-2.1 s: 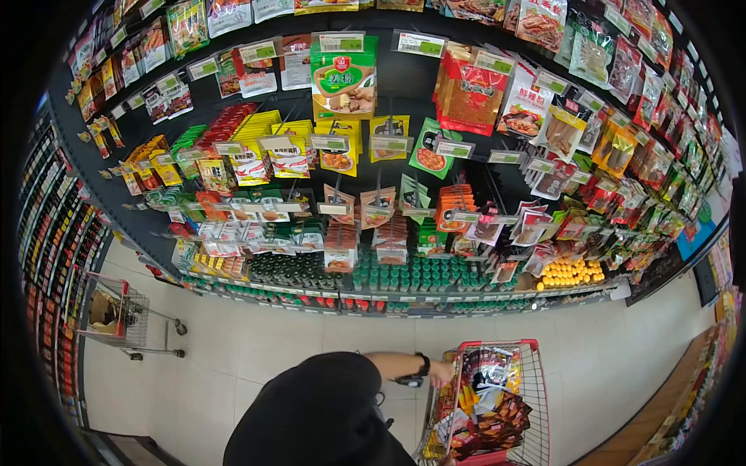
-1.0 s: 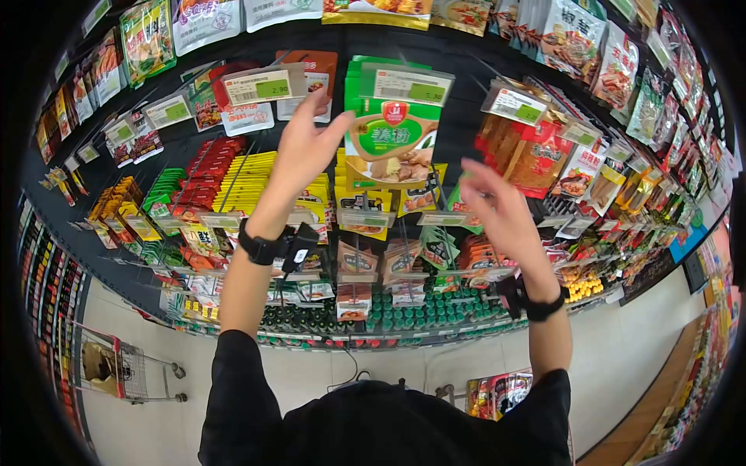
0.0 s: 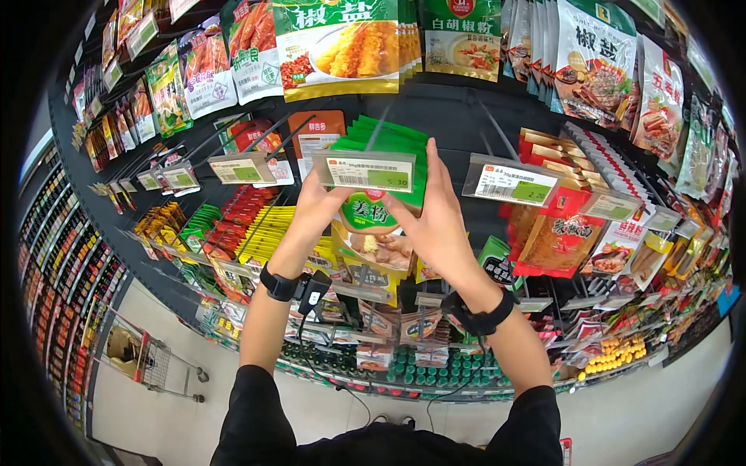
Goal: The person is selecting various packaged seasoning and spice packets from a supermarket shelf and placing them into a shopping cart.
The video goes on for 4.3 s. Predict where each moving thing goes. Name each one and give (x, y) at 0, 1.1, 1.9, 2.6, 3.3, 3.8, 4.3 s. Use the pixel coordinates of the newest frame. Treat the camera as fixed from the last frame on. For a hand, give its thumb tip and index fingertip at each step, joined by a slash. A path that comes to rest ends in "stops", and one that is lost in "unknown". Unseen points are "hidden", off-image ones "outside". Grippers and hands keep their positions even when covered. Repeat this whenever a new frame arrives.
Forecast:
stack of green ginger powder packets: (378, 204) (372, 217) (374, 240) (341, 367) outside outside outside
left hand: (357, 182)/(352, 158) (354, 179)/(346, 149) (355, 190)/(359, 172) (309, 339)/(319, 315) outside outside outside
right hand: (393, 199)/(430, 148) (397, 176)/(412, 151) (384, 197)/(385, 177) (333, 357)/(353, 331) outside outside outside

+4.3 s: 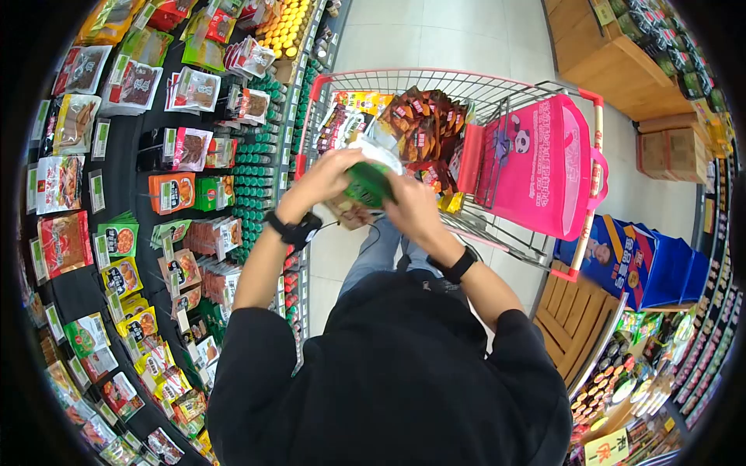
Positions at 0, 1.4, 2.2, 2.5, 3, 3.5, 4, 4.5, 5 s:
red-trimmed wire shopping cart: (455, 157) (436, 150) (393, 104) (394, 89) (403, 80) (414, 68) (389, 65) (151, 194) (151, 194)
stack of green ginger powder packets: (361, 190) (319, 113) (319, 113) (319, 113) (319, 113) (319, 113) (319, 113) (319, 113) hidden
left hand: (360, 178)/(373, 163) (356, 187)/(363, 195) (330, 168)/(338, 169) (233, 214)/(240, 208) (342, 123)/(341, 122) (357, 114)/(351, 115) (198, 223)/(200, 215) (72, 292)/(69, 297) (47, 272)/(49, 280)
right hand: (389, 198)/(389, 181) (438, 232)/(444, 218) (452, 177)/(438, 165) (435, 148)/(442, 133) (425, 139)/(440, 131) (430, 125)/(446, 127) (415, 106)/(414, 97) (98, 195)/(94, 191) unknown

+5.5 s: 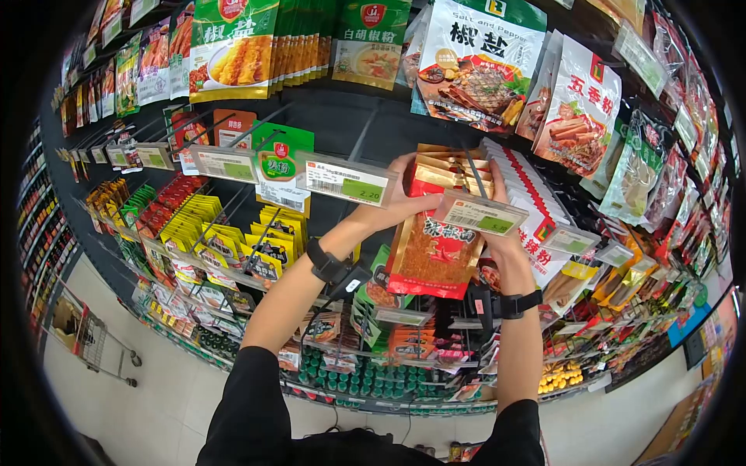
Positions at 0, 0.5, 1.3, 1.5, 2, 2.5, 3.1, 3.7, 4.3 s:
stack of red chili powder packets: (438, 231) (439, 228) (445, 227) (443, 226) (439, 237) (431, 239) (432, 249) (437, 264) (438, 299)
left hand: (440, 199)/(417, 155) (438, 186)/(436, 163) (437, 224)/(442, 181) (437, 221)/(440, 176) (428, 258)/(426, 184) (423, 258)/(428, 208) (430, 258)/(435, 218) (435, 270)/(443, 241) (430, 303)/(447, 272)
right hand: (455, 199)/(493, 163) (447, 193)/(488, 159) (447, 187)/(484, 152) (447, 186)/(484, 155) (455, 187)/(478, 163) (454, 215)/(464, 195) (450, 244)/(479, 207) (457, 256)/(487, 217) (458, 288)/(498, 239)

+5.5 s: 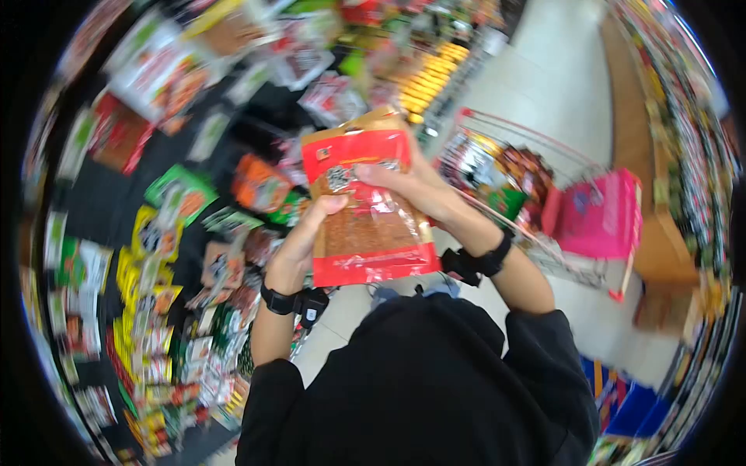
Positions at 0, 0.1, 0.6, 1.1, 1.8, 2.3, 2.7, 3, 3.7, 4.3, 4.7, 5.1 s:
red-trimmed wire shopping cart: (539, 198) (539, 198) (539, 198) (539, 198) (539, 198) (539, 198) (517, 180) (510, 175) (557, 145) stops
stack of red chili powder packets: (366, 204) (398, 213) (505, 208) (503, 183) (466, 170) (466, 159) (508, 97) stops
left hand: (341, 198)/(356, 187) (414, 198)/(420, 191) (551, 182)/(548, 189) (532, 140)/(535, 150) (469, 124)/(474, 131) (471, 150)/(471, 161) (465, 195)/(462, 203) (414, 178)/(416, 177) (153, 92)/(117, 114) (143, 71)/(108, 88) (143, 83)/(118, 86) (139, 70)/(129, 67)
right hand: (362, 176)/(389, 126) (443, 181)/(461, 144) (568, 187)/(570, 177) (544, 145)/(550, 143) (489, 135)/(495, 140) (495, 144)/(500, 144) (494, 222)/(486, 202) (497, 219)/(489, 203) (498, 180)/(496, 170) (190, 33)/(178, 19) (154, 60)/(153, 19) (160, 63)/(157, 24)

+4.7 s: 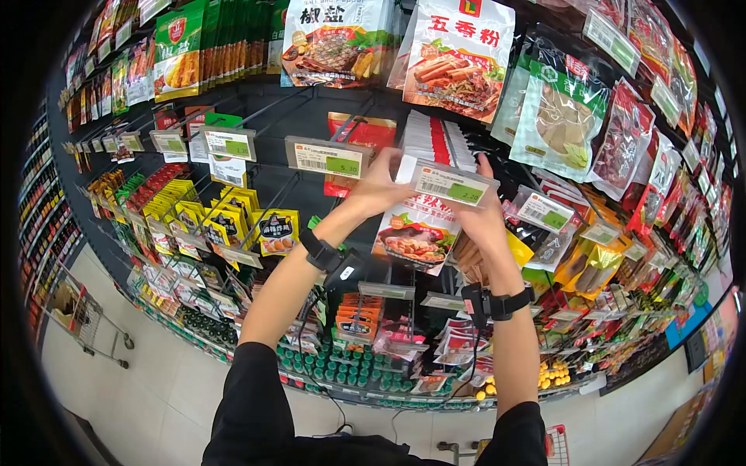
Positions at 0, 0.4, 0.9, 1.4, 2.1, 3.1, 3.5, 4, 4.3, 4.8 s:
stack of white spicy seasoning packets: (422, 216) (424, 218) (418, 226) (421, 247) (446, 399) (562, 456) (539, 453) (527, 453) (547, 452) hidden
left hand: (414, 192)/(403, 152) (426, 184)/(425, 161) (429, 185)/(435, 178) (434, 199)/(440, 191) (475, 368)/(470, 364) (569, 450)/(568, 450) (551, 438)/(549, 437) (551, 429)/(550, 429) (535, 416)/(534, 413) (494, 349)/(498, 333)
right hand: (440, 197)/(479, 158) (439, 200)/(474, 163) (439, 197)/(468, 177) (457, 205)/(466, 188) (476, 398)/(481, 376) outside (540, 462)/(538, 464) (528, 457)/(525, 463) (558, 457)/(568, 458) (571, 410)/(569, 403)

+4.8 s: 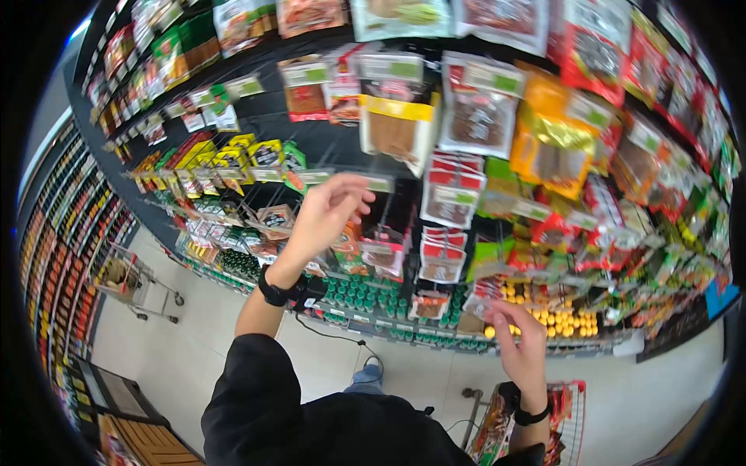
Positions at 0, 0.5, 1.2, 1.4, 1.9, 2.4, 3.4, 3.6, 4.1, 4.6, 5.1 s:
stack of white spicy seasoning packets: (347, 84) (350, 78) (367, 84) (371, 85) (371, 87) (365, 97) (335, 132) (330, 138) (297, 169) (393, 363) (533, 463)
left hand: (355, 198)/(366, 186) (318, 92)/(318, 83) (340, 71)/(337, 61) (343, 73)/(337, 61) (344, 70)/(345, 60) (339, 69)/(343, 70) (317, 91)/(322, 82) (311, 95)/(317, 85) (284, 130)/(286, 124) (413, 339)/(415, 326) (552, 459)/(572, 450)
right hand: (497, 317)/(495, 306) (325, 98)/(343, 73) (347, 65)/(381, 42) (353, 66)/(384, 42) (352, 66)/(377, 50) (350, 65)/(372, 52) (331, 76)/(343, 66) (332, 82)/(342, 65) (303, 123)/(309, 93) (449, 370)/(473, 333) outside

